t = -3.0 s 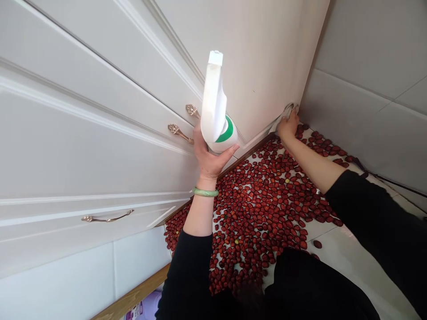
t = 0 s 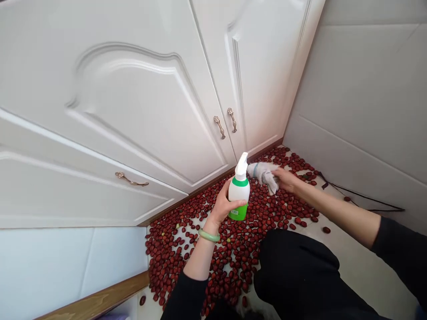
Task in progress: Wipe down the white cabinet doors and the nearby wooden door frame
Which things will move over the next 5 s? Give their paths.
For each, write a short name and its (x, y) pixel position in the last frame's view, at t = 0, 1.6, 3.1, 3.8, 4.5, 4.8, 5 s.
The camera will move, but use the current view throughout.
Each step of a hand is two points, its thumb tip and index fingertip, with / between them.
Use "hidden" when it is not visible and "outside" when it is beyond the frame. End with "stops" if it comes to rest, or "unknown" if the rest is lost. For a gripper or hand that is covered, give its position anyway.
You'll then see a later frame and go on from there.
white and green spray bottle: (239, 189) (275, 149) (294, 156) (286, 153) (305, 130) (297, 146) (286, 143)
light grey cleaning cloth: (264, 174) (261, 146) (302, 185) (267, 164) (265, 169) (272, 177) (272, 175)
left hand: (249, 202)/(240, 182) (285, 163)/(270, 146) (302, 181)/(291, 172) (296, 178)/(277, 170) (264, 162)/(259, 164) (268, 169)/(262, 170) (270, 168)/(264, 169)

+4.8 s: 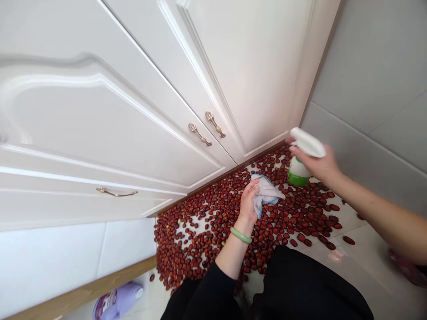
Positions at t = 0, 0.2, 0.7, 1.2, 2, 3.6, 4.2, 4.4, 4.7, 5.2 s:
white and green spray bottle: (302, 160) (287, 153) (278, 138) (290, 146) (251, 182) hidden (228, 130) stops
light grey cleaning cloth: (266, 191) (266, 190) (265, 189) (264, 188) (265, 173) (259, 118) (265, 132) (270, 114) (265, 122) (274, 131)
left hand: (261, 183)/(257, 179) (263, 183)/(259, 179) (261, 185)/(257, 182) (262, 181)/(259, 178) (264, 201)/(258, 177) unknown
right hand: (286, 144)/(288, 138) (274, 138)/(277, 133) (263, 125)/(270, 126) (275, 131)/(279, 132) (262, 166)/(255, 172) (254, 114)/(255, 106) (268, 123)/(271, 117) (268, 115)/(271, 109) (268, 122)/(270, 115) (273, 122)/(277, 119)

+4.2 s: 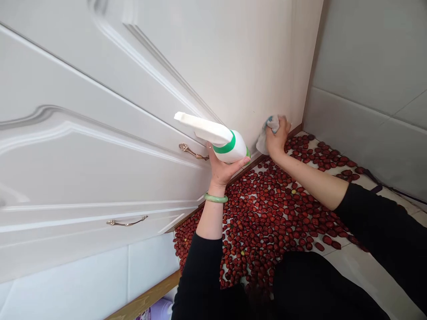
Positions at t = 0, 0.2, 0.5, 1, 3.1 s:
light grey cleaning cloth: (268, 132) (270, 113) (266, 122) (279, 130) (287, 116)
right hand: (269, 123)/(272, 115) (268, 115)/(270, 107) (270, 122)/(270, 113) (275, 120)/(279, 115) (289, 103)/(290, 96)

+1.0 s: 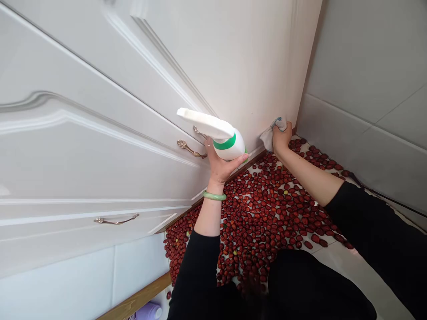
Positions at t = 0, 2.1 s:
light grey cleaning cloth: (272, 132) (280, 120)
right hand: (269, 123)/(272, 119) (283, 107)/(283, 101)

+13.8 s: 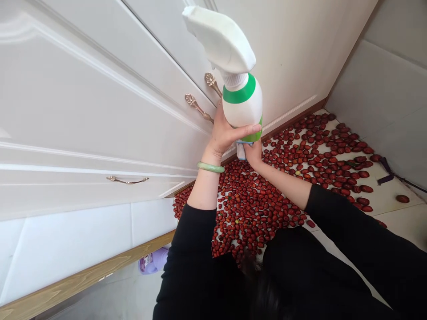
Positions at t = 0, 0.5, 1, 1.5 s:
white and green spray bottle: (240, 93) (235, 117) stops
left hand: (260, 132)/(242, 94) (253, 137)/(237, 113) (254, 135)/(236, 108) (257, 133)/(238, 107)

